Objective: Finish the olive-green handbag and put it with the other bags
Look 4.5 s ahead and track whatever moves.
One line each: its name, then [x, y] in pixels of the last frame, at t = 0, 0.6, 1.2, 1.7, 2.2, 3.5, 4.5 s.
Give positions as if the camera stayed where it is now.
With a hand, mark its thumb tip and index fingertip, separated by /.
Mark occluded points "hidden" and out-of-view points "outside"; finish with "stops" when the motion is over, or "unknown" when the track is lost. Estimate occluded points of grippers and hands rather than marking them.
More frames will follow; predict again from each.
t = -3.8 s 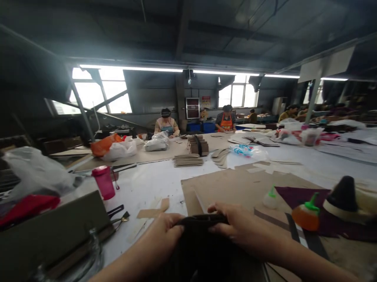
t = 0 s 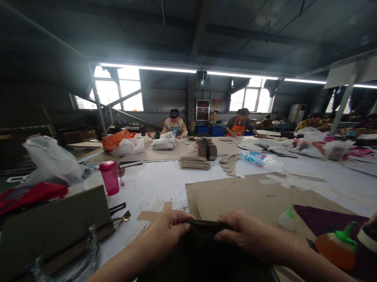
unfinished olive-green handbag: [207, 255] [209, 253] [214, 256] [208, 251] [219, 252] [211, 256] [193, 240]
left hand: [194, 229]/[199, 235] [196, 229]/[205, 232] [203, 242]/[219, 232] [199, 233]/[205, 244] [200, 228]/[206, 238] [193, 227]/[198, 235] [190, 212]/[191, 218]
right hand: [219, 239]/[221, 243] [217, 232]/[230, 243] [219, 240]/[211, 241] [211, 231]/[223, 243] [234, 242]/[228, 232] [219, 223]/[217, 228] [209, 210]/[208, 199]

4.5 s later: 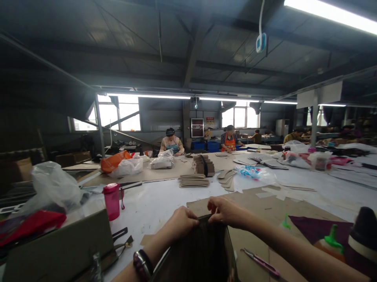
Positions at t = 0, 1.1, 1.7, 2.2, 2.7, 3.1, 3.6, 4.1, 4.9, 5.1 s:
unfinished olive-green handbag: [200, 252] [206, 264] [205, 262] [201, 270] [195, 275] [205, 276] [205, 276] [206, 274] [212, 277] outside
left hand: [195, 225]/[196, 232] [181, 228]/[183, 235] [188, 229]/[189, 237] [188, 231]/[185, 240] [184, 233]/[181, 241] [189, 235]/[187, 244] [191, 238]/[187, 249] [192, 238]/[191, 248] [189, 231]/[189, 242] [190, 230]/[190, 241]
right hand: [212, 222]/[209, 213] [213, 233]/[204, 228] [207, 228]/[207, 233] [200, 224]/[196, 223] [195, 227]/[192, 227] [202, 230]/[198, 229] [203, 233]/[200, 233] [204, 232]/[202, 233] [206, 234]/[203, 226] [208, 230]/[207, 226]

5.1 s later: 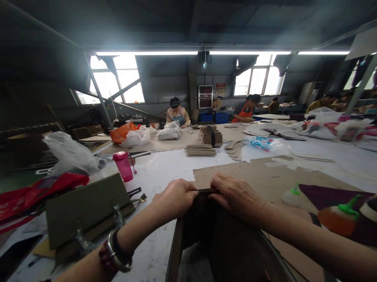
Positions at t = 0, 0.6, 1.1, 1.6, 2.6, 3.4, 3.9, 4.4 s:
unfinished olive-green handbag: [224, 241] [230, 270] [217, 245] [214, 241] [218, 235] [213, 228] [215, 223] [213, 218]
left hand: [196, 194]/[196, 203] [197, 197]/[197, 207] [197, 198]/[198, 207] [196, 200]/[199, 210] [205, 205]/[208, 207] [198, 200]/[199, 209] [203, 198]/[209, 201] [202, 194]/[207, 198]
right hand: [215, 195]/[214, 192] [216, 199]/[213, 198] [209, 198]/[205, 196] [210, 202]/[205, 200] [213, 203]/[209, 202] [214, 205]/[219, 214] [215, 202]/[223, 211] [215, 204]/[214, 205]

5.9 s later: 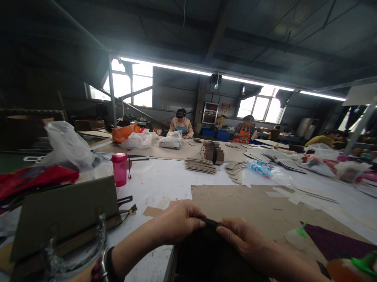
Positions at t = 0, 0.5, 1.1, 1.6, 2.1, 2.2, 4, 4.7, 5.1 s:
unfinished olive-green handbag: [211, 255] [219, 257] [208, 256] [204, 251] [196, 249] [197, 247] [159, 266] [153, 261] [156, 255]
left hand: [202, 226]/[209, 230] [206, 225]/[213, 232] [197, 231]/[202, 233] [195, 221]/[199, 230] [185, 215]/[191, 219] [186, 215]/[191, 219] [107, 247]/[126, 226] [110, 226]/[103, 239] [116, 215]/[111, 226]
right hand: [216, 229]/[220, 244] [222, 234]/[228, 245] [215, 231]/[219, 241] [205, 222]/[206, 233] [203, 214]/[204, 226] [201, 215]/[201, 221] [187, 200]/[189, 203] [188, 197]/[186, 198] [187, 196]/[186, 198]

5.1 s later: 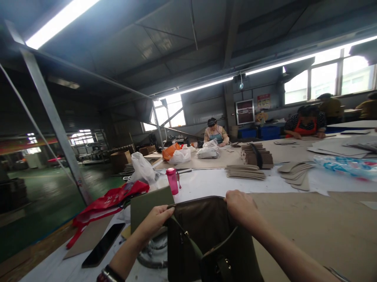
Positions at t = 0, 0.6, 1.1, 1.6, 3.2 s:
unfinished olive-green handbag: [209, 243] [201, 236] [220, 236] [217, 235] [206, 228]
left hand: [178, 207]/[176, 217] [185, 197]/[186, 204] [203, 203]/[205, 211] [199, 206]/[204, 204] [199, 215]/[197, 219]
right hand: [228, 199]/[228, 201] [227, 226]/[237, 247] [214, 208]/[218, 218] [212, 209]/[215, 218] [206, 218]/[209, 222]

